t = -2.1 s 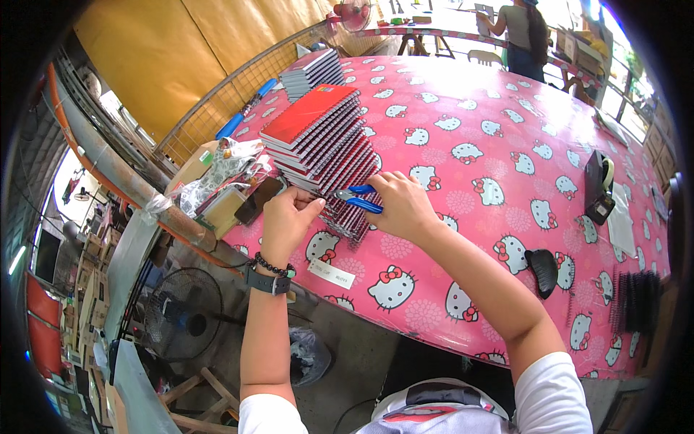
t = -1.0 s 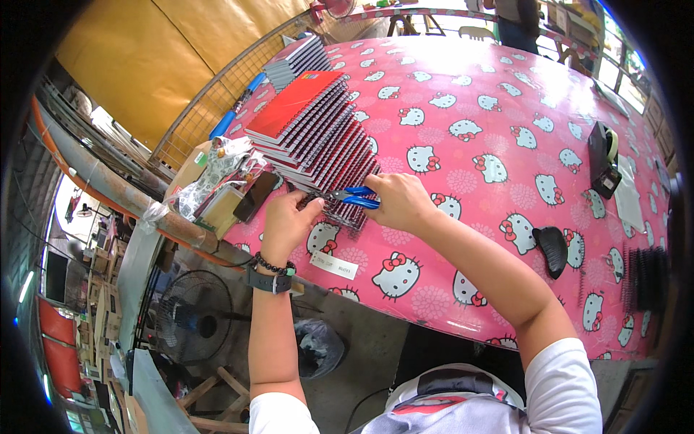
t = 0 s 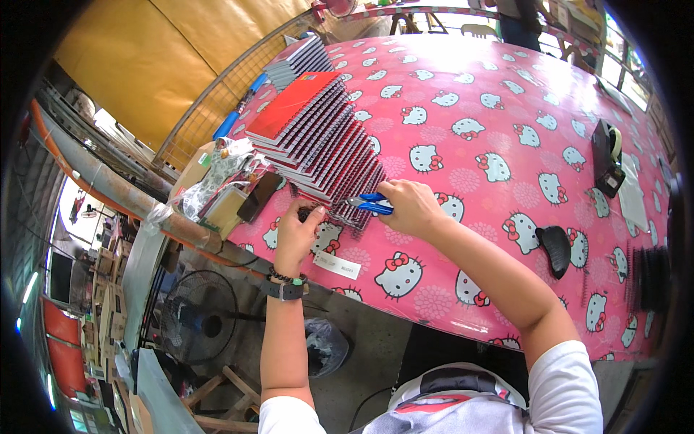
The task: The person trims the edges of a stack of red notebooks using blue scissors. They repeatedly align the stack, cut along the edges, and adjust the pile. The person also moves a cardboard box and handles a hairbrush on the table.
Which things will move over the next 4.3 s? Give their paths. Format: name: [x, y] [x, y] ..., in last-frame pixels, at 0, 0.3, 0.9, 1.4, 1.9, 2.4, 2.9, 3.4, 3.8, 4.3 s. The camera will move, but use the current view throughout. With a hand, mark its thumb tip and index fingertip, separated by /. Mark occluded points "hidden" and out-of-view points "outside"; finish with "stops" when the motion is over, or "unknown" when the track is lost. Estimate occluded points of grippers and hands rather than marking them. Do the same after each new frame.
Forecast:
blue-handled cutters: [370, 203] [363, 207] [371, 209] [375, 212] [377, 213] [370, 219] [373, 223] [379, 220] stops
bunch of black spiral coil offcuts: [307, 214] [319, 215] [311, 220] [320, 224] [327, 227] [330, 227] [334, 231] [343, 230] [340, 235] [344, 236]
left hand: [323, 209]/[317, 210] [334, 210]/[325, 210] [327, 216]/[322, 215] [336, 224]/[328, 222] [343, 228]/[332, 226] [345, 227]/[336, 225] [346, 229]/[337, 226] [356, 228]/[346, 226] stops
right hand: [383, 217]/[383, 197] [375, 220]/[381, 201] [383, 227]/[384, 205] [389, 225]/[393, 208] [391, 227]/[393, 208] [384, 232]/[386, 212] [388, 236]/[390, 219] [395, 230]/[396, 215] stops

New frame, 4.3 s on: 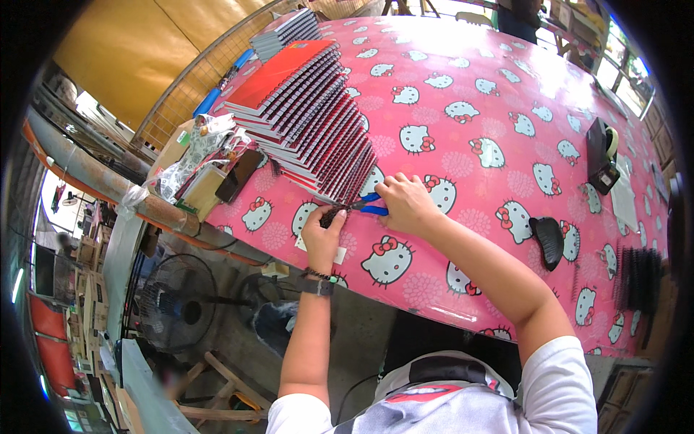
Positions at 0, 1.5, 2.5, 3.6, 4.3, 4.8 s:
blue-handled cutters: [368, 204] [376, 205] [457, 169] [448, 179] [336, 69] [321, 126]
bunch of black spiral coil offcuts: [329, 217] [330, 225] [271, 151] stops
left hand: [341, 212]/[331, 208] [339, 224]/[328, 219] [313, 217]/[271, 198] [262, 142]/[204, 109] [300, 37]/[284, 62] [326, 87]/[293, 46]
right hand: [379, 212]/[384, 192] [396, 215]/[398, 198] [442, 180]/[443, 171] [443, 182]/[430, 175] [323, 79]/[313, 71] [322, 145]/[315, 101]

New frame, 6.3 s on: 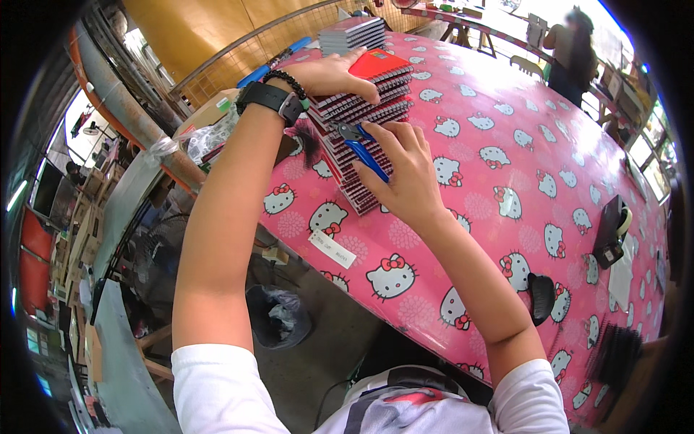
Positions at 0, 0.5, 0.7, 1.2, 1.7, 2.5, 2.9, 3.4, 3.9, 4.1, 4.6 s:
blue-handled cutters: [361, 146] [365, 148] [360, 151] [363, 151] [363, 160] [356, 180] [364, 161] [365, 171] [367, 174] [361, 176] [367, 188]
left hand: [371, 102]/[357, 48] [362, 102]/[358, 48] [363, 102]/[357, 52] [361, 102]/[358, 52] [359, 101]/[357, 52] [359, 102]/[356, 50] [357, 102]/[354, 51] [358, 101]/[357, 52] [359, 101]/[357, 50] [356, 100]/[354, 50] [362, 100]/[359, 49]
right hand: [362, 164]/[369, 126] [363, 160]/[366, 141] [362, 169]/[369, 132] [364, 170]/[373, 138] [361, 183]/[368, 148] [358, 170]/[349, 174] [368, 179]/[376, 143] [367, 191]/[374, 154] [361, 191]/[371, 167] [362, 195]/[371, 161] [366, 179]/[359, 187]

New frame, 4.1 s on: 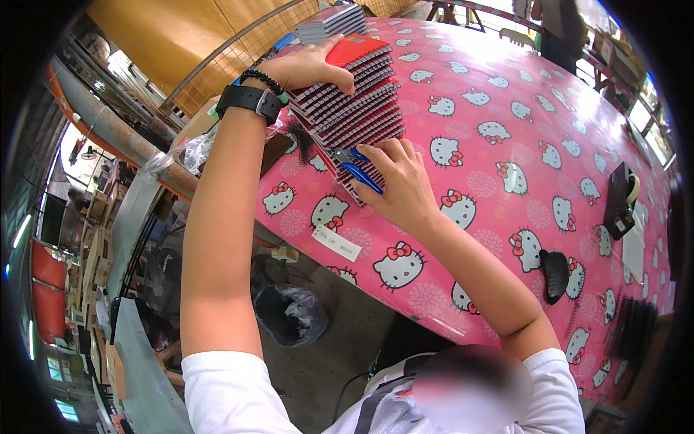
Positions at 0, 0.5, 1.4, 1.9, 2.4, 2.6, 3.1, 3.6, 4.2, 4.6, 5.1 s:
blue-handled cutters: [356, 166] [364, 178] [362, 177] [363, 181] [370, 193] [364, 185] [370, 196] [370, 188] [369, 190] [368, 197] [368, 204]
right hand: [359, 185]/[364, 149] [361, 168]/[356, 177] [367, 189]/[373, 160] [365, 199]/[370, 169] [366, 184]/[362, 190] [368, 200]/[371, 173] [370, 190]/[366, 195] [369, 200]/[370, 179] [371, 206]/[372, 183] [369, 211]/[376, 180] [369, 196]/[365, 202]

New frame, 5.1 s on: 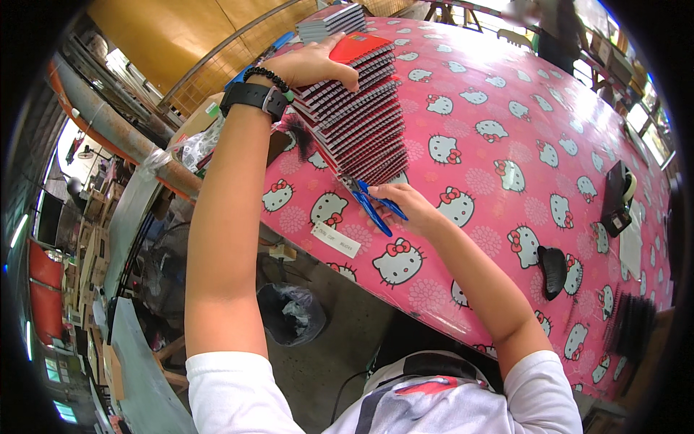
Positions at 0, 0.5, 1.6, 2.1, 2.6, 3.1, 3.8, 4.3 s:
blue-handled cutters: [369, 201] [371, 193] [376, 200] [380, 203] [387, 216] [387, 203] [387, 207] [389, 208]
right hand: [369, 193]/[366, 199] [369, 208]/[373, 186] [377, 213]/[381, 190] [382, 220]/[384, 189] [382, 207]/[378, 206] [392, 215]/[392, 188] [388, 217]/[392, 198] [393, 222]/[393, 193]

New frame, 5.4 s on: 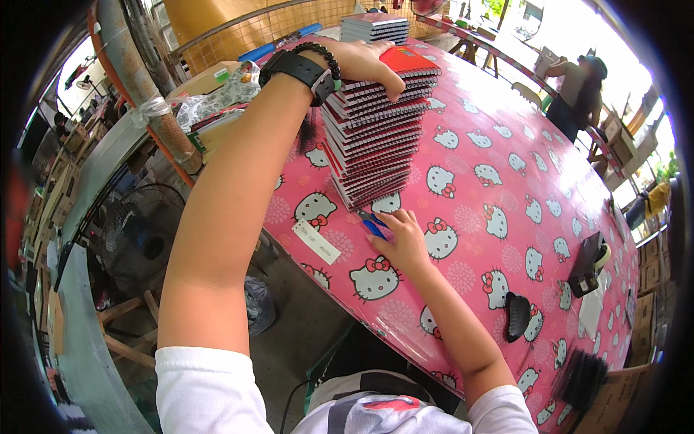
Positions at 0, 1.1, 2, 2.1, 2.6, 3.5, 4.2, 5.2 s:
blue-handled cutters: [372, 222] [366, 221] [384, 227] [373, 218] [366, 225] [456, 320] [494, 318] [437, 129]
stack of red spiral notebooks: [374, 126] [374, 126] [374, 126] [374, 126] [374, 126] [365, 127] [391, 127] [425, 136]
left hand: [391, 98]/[384, 45] [387, 95]/[383, 43] [391, 96]/[387, 41] [390, 96]/[385, 41] [390, 96]/[384, 43] [335, 187]/[338, 170] [431, 219]/[410, 202] [405, 116]/[383, 93]
right hand: [374, 237]/[380, 217] [366, 230]/[373, 224] [380, 220]/[381, 222] [379, 226]/[382, 220] [367, 236]/[373, 219] [452, 325]/[450, 305] [506, 323]/[487, 308] [437, 154]/[460, 129]

